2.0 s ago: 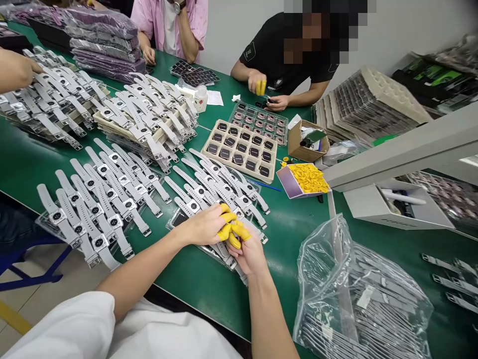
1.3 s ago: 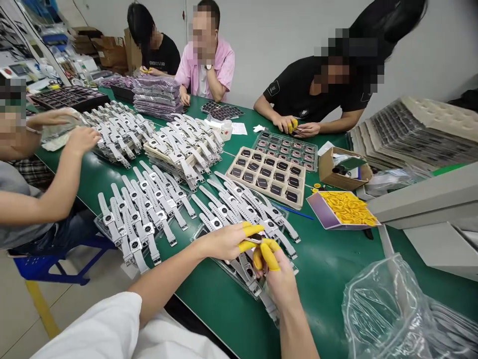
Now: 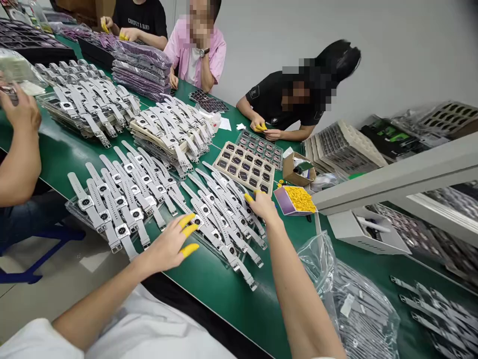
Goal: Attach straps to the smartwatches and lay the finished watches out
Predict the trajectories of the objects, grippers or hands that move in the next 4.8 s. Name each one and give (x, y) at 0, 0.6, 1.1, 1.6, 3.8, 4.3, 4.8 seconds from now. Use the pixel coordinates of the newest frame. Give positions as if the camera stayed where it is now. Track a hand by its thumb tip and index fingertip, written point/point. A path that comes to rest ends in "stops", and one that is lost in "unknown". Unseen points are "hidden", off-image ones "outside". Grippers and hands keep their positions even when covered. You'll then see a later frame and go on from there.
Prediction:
clear tray of white smartwatches: (222, 217) (223, 218) (227, 228) (225, 241) (153, 201) (165, 200) (165, 200)
clear plastic bag of straps: (353, 304) (353, 304) (353, 304) (353, 304) (353, 304) (353, 304) (384, 326)
left hand: (198, 247)/(202, 229) (190, 250)/(193, 238) (199, 247)/(201, 247) (213, 236)/(208, 242) (94, 200)/(106, 194) (97, 208)/(87, 220) (208, 271)/(200, 267)
right hand: (248, 195)/(254, 194) (248, 194)/(248, 193) (250, 200)/(249, 202) (254, 210)/(254, 217) (226, 208)/(224, 205) (226, 212)/(226, 207) (291, 294)/(302, 289)

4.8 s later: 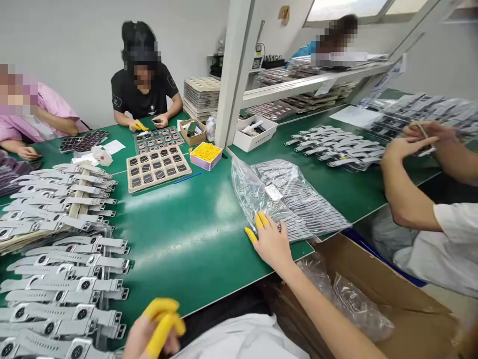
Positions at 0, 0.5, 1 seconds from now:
clear plastic bag of straps: (284, 199) (281, 215) (278, 227)
left hand: (172, 305)/(176, 301) (233, 230)/(249, 210) (238, 252)/(234, 236)
right hand: (253, 228)/(256, 216) (256, 235)/(252, 235) (277, 276)/(270, 261)

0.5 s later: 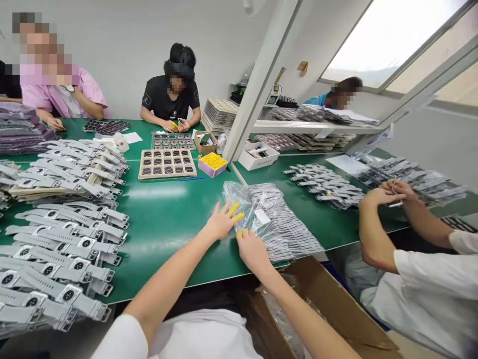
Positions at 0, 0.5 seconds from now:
clear plastic bag of straps: (267, 221) (263, 232)
left hand: (223, 231)/(241, 217) (224, 250)/(223, 236)
right hand: (242, 240)/(239, 241) (253, 280)/(250, 265)

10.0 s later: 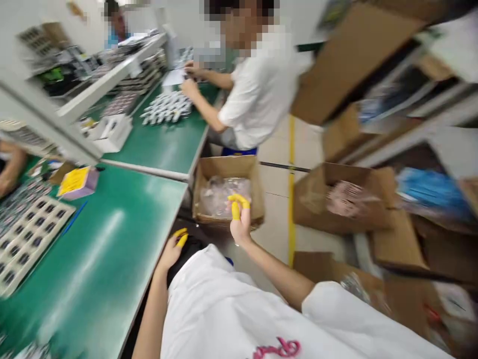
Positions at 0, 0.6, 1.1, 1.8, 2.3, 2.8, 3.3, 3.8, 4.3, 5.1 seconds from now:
open cardboard box with plastic bags: (228, 191) (228, 191) (231, 185) (186, 204) stops
left hand: (190, 235)/(191, 230) (198, 237)/(201, 229) (169, 244)/(173, 233) (129, 285)/(111, 270) (128, 290)/(120, 272) (134, 286)/(127, 276) (136, 286)/(127, 276) (134, 286)/(125, 275) (135, 286)/(126, 275) (128, 289)/(120, 279)
right hand: (245, 205)/(243, 199) (268, 231)/(272, 228) (240, 210)/(238, 208) (155, 211)/(152, 199) (159, 216)/(154, 200) (159, 215)/(158, 203) (161, 216)/(157, 206) (160, 216)/(159, 206) (162, 217)/(155, 205) (159, 217)/(158, 209)

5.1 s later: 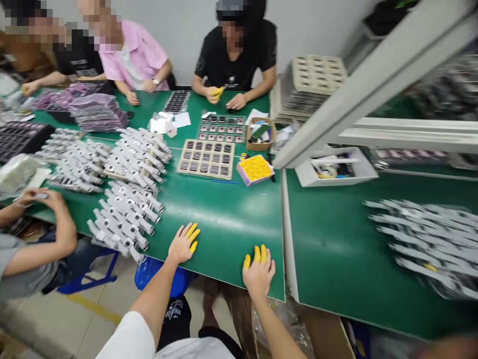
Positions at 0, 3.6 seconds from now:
beige tray stack of white smartwatches: (140, 157) (249, 220)
right hand: (251, 258)/(258, 249) (278, 272)/(265, 259)

